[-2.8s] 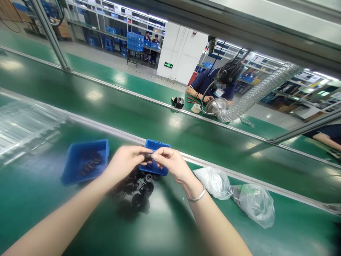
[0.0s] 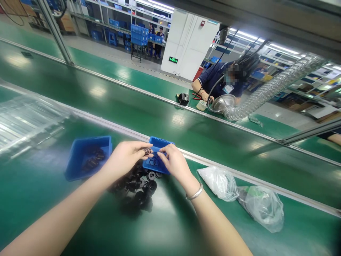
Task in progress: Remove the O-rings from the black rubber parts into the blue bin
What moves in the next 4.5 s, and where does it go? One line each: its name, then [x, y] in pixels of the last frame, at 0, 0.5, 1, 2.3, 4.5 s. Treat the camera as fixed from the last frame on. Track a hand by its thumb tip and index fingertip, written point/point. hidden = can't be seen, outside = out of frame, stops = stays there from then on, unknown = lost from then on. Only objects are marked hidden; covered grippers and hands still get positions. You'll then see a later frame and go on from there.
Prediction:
left hand: [148, 150]/[153, 146] [149, 154]/[156, 148] [147, 151]/[153, 149] [162, 218]/[167, 191] [180, 231]/[183, 223]
right hand: [160, 150]/[160, 153] [152, 154]/[152, 156] [162, 148]/[162, 152] [207, 210]/[202, 205] [254, 191]/[256, 186]

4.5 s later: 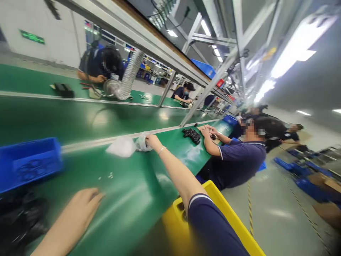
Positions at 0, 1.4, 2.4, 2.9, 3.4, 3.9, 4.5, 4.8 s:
black rubber cap: hidden hidden hidden hidden [89, 204] [92, 215] stops
left hand: [98, 204]/[103, 196] [95, 201]/[104, 195] [94, 201]/[102, 196] [95, 201]/[103, 193] [86, 197]/[98, 191] [100, 214]/[102, 197] [98, 219]/[104, 196] [101, 222]/[100, 201]
right hand: [142, 137]/[143, 133] [118, 149]/[117, 145] [117, 154]/[117, 156] [107, 180]/[104, 180] [116, 183]/[115, 186] [107, 186]/[105, 188] [112, 202]/[109, 198] [110, 199]/[108, 199]

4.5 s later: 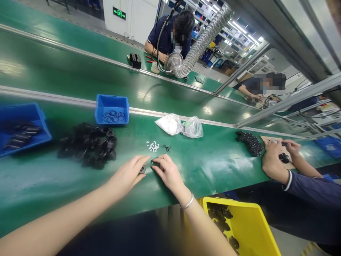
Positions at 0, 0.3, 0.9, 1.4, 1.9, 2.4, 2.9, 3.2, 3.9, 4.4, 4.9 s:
black rubber cap: [142, 170] [141, 169] [139, 162] [144, 155] [150, 166] [150, 168] [150, 166] stops
left hand: [144, 172]/[151, 158] [145, 175]/[147, 160] [146, 165]/[145, 159] [148, 153]/[149, 150] [152, 171]/[155, 159] [152, 172]/[156, 162] [155, 168]/[156, 162] [154, 169]/[155, 161] [150, 167]/[153, 160] stops
right hand: [154, 166]/[153, 162] [153, 163]/[152, 162] [153, 162]/[152, 164] [156, 163]/[155, 166] [156, 168]/[152, 165] [156, 170]/[150, 168] [169, 155]/[167, 157] [159, 166]/[155, 164] [154, 174]/[147, 162] stops

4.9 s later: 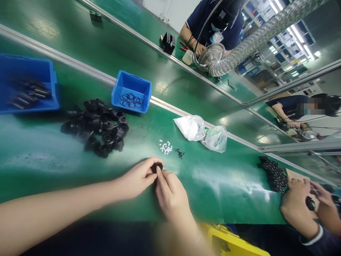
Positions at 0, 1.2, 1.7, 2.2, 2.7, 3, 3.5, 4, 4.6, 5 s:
black rubber cap: [157, 168] [152, 174] [209, 164] [227, 165] stops
black rubber cap: hidden hidden hidden hidden [165, 179] [155, 176] [157, 180] [156, 179] [161, 178] [157, 178]
left hand: [158, 176]/[163, 166] [166, 182]/[168, 171] [119, 147]/[117, 146] unknown
right hand: [159, 183]/[156, 167] [158, 187]/[158, 173] [214, 167]/[218, 164] [170, 156]/[168, 157] [171, 155]/[168, 157] [177, 172]/[174, 177] [160, 184]/[156, 179] [163, 183]/[156, 178] [185, 162]/[182, 164] [161, 178]/[157, 178]

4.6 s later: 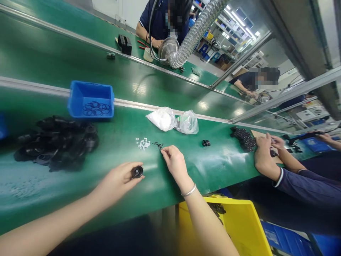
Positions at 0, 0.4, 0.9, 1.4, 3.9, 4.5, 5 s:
black rubber cap: [137, 171] [138, 172] [141, 171] [140, 170] [208, 141] stops
left hand: [142, 176]/[145, 167] [137, 177]/[143, 166] [136, 177]/[143, 165] [134, 176]/[142, 164] unknown
right hand: [163, 151]/[161, 154] [140, 172]/[137, 173] [142, 180]/[134, 169] [140, 181]/[132, 167] [142, 158]/[143, 158] unknown

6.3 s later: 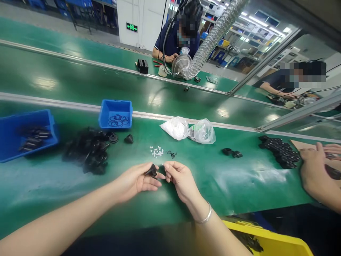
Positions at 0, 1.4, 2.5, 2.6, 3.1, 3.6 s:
left hand: [154, 165]/[158, 169] [157, 181]/[160, 172] [154, 180]/[158, 172] [154, 181]/[158, 172] [150, 180]/[157, 170] [154, 181]/[159, 170]
right hand: [165, 164]/[164, 169] [177, 161]/[176, 162] [157, 174]/[154, 175] [156, 176]/[152, 175] [155, 184]/[148, 174] [157, 185]/[150, 173]

